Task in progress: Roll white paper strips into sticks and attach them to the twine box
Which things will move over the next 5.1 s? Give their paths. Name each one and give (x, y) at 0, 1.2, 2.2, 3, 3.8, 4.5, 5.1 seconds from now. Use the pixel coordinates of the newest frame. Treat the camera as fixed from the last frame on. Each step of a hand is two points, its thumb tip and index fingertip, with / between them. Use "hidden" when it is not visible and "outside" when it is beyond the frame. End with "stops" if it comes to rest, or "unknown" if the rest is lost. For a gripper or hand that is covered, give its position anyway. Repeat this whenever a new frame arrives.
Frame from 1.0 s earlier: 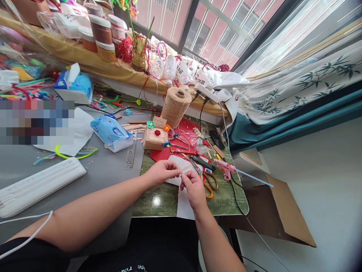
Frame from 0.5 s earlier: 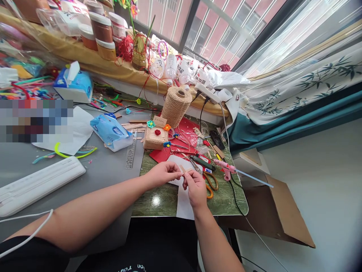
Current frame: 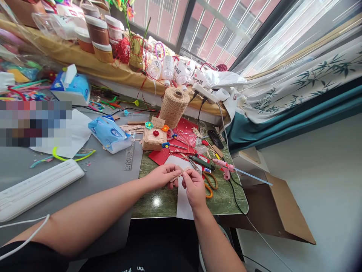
small wooden craft stick: (180, 172) (175, 161) (180, 165) (180, 174) (181, 172) (186, 169) (183, 170)
small wooden craft stick: (183, 172) hidden (182, 171) (178, 171) (182, 169) (190, 167) (187, 170)
left hand: (183, 172)/(181, 178) (176, 162)/(171, 171) (178, 168)/(173, 176) (183, 176)/(175, 184) (183, 173)/(177, 180) (182, 176)/(181, 176) (183, 174)/(181, 174)
right hand: (184, 172)/(184, 179) (176, 182)/(176, 177) (183, 177)/(183, 181) (179, 178)/(179, 182) (185, 172)/(183, 174) (191, 170)/(190, 171) (189, 173)/(186, 174)

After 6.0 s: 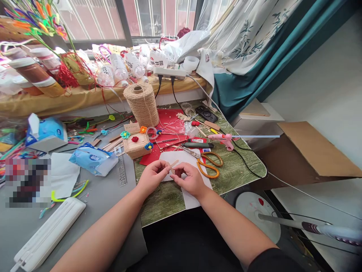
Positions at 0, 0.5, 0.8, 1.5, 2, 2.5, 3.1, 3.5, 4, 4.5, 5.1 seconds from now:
small wooden craft stick: (173, 164) (170, 161) (175, 166) (172, 163) (174, 164) (174, 164) (173, 164) (174, 165) (172, 165) (145, 149) (127, 152)
small wooden craft stick: (171, 171) (177, 160) (175, 162) (178, 160) (178, 162) (178, 161) (178, 161) (178, 164) (175, 166) hidden hidden
left hand: (171, 168)/(169, 170) (170, 168)/(168, 165) (174, 171)/(173, 169) (173, 169)/(171, 167) (174, 170)/(173, 168) (174, 169)/(172, 167) (172, 169)/(172, 166) (173, 170)/(172, 169) (172, 169)/(172, 166) (146, 155)/(145, 152) (126, 156)/(127, 147)
right hand: (173, 176)/(172, 172) (178, 166)/(178, 164) (178, 166)/(177, 165) (178, 165)/(179, 165) (178, 166)/(179, 167) (178, 165)/(180, 166) (179, 164)/(180, 165) (179, 167)/(176, 163) (176, 170)/(173, 165) (176, 171)/(175, 168) (134, 153)/(125, 152)

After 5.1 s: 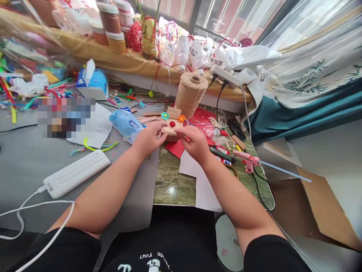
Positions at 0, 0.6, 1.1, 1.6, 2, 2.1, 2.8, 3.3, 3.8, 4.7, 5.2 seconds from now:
twine-wrapped box with flowers: (172, 128) (172, 128) (172, 128) (172, 128) (172, 128) (172, 128) (172, 129) (172, 127) (174, 128) (196, 159) (197, 160)
left hand: (166, 134)/(169, 127) (166, 136)/(167, 136) (166, 136)/(167, 135) (165, 136)/(167, 134) (167, 136)/(166, 135) (166, 135)/(166, 135) (173, 137)/(177, 136) (166, 135)/(170, 126) (168, 132)/(168, 119) (182, 169)/(194, 150) (183, 168)/(194, 148)
right hand: (180, 136)/(173, 131) (177, 134)/(170, 131) (173, 135)/(167, 133) (174, 133)/(170, 132) (172, 136)/(171, 138) (173, 137)/(170, 138) (183, 142)/(182, 144) (181, 141)/(180, 138) (186, 141)/(187, 132) (210, 171)/(212, 162) (206, 175)/(209, 161)

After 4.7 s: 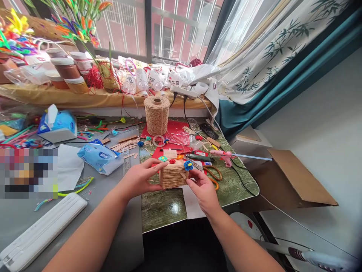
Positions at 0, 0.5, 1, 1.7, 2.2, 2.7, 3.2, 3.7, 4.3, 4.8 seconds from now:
small wooden craft stick: hidden hidden hidden hidden hidden (147, 161) (168, 179) stops
small wooden craft stick: hidden (182, 175) (177, 172) (176, 173) (177, 172) (177, 172) (176, 172) (175, 172) hidden hidden
left hand: (162, 186)/(168, 164) (162, 185)/(167, 162) (160, 183)/(165, 161) (159, 184)/(164, 160) (146, 165)/(149, 157) (147, 157)/(146, 156) (164, 168)/(162, 169) (164, 168)/(168, 161) stops
right hand: (187, 179)/(188, 170) (185, 184)/(182, 171) (182, 181)/(178, 172) (180, 178)/(178, 172) (180, 175)/(179, 171) (181, 176)/(179, 171) (180, 176)/(178, 172) (180, 177)/(177, 171) (175, 184)/(168, 172) (176, 183)/(167, 173)

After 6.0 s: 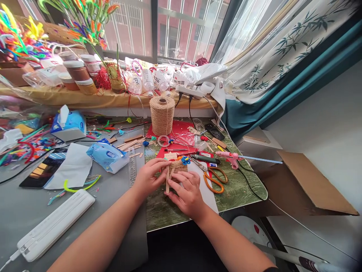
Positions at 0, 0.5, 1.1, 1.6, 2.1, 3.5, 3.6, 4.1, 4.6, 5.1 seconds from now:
small wooden craft stick: (167, 181) (172, 175) (173, 175) (172, 175) (171, 174) (171, 177) (171, 177) (171, 176) stops
left hand: (167, 170)/(173, 163) (168, 170)/(171, 164) (171, 174)/(171, 162) (171, 176)/(172, 162) (171, 176)/(172, 162) (169, 172)/(173, 164) (169, 172)/(173, 164) (170, 172)/(172, 164) (173, 178)/(173, 163) (170, 176)/(173, 163)
right hand: (169, 192)/(167, 182) (180, 188)/(172, 180) (184, 187)/(176, 178) (182, 187)/(174, 177) (179, 186)/(172, 174) (188, 183)/(182, 177) (186, 185)/(180, 178) (180, 188)/(175, 177) (180, 186)/(173, 177) (180, 185)/(173, 176)

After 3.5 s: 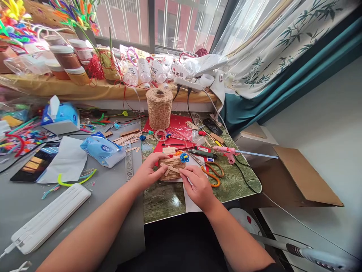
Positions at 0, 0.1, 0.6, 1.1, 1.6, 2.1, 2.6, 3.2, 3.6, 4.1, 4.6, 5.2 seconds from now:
left hand: (166, 166)/(169, 158) (166, 166)/(169, 158) (167, 166)/(169, 158) (169, 172)/(170, 157) (166, 170)/(170, 157) (166, 175)/(170, 157) (167, 173)/(170, 158) (167, 170)/(168, 157) (168, 171)/(169, 157) (168, 163)/(168, 158) (169, 166)/(169, 158) (168, 171)/(169, 158)
right hand: (184, 177)/(178, 171) (183, 179)/(177, 172) (176, 182)/(172, 171) (177, 180)/(170, 171) (177, 179)/(169, 170) (177, 179)/(170, 171) (177, 180)/(171, 169) (177, 179)/(171, 168) (176, 178)/(170, 170) (178, 181)/(171, 169) (180, 183)/(173, 173) (176, 182)/(169, 173)

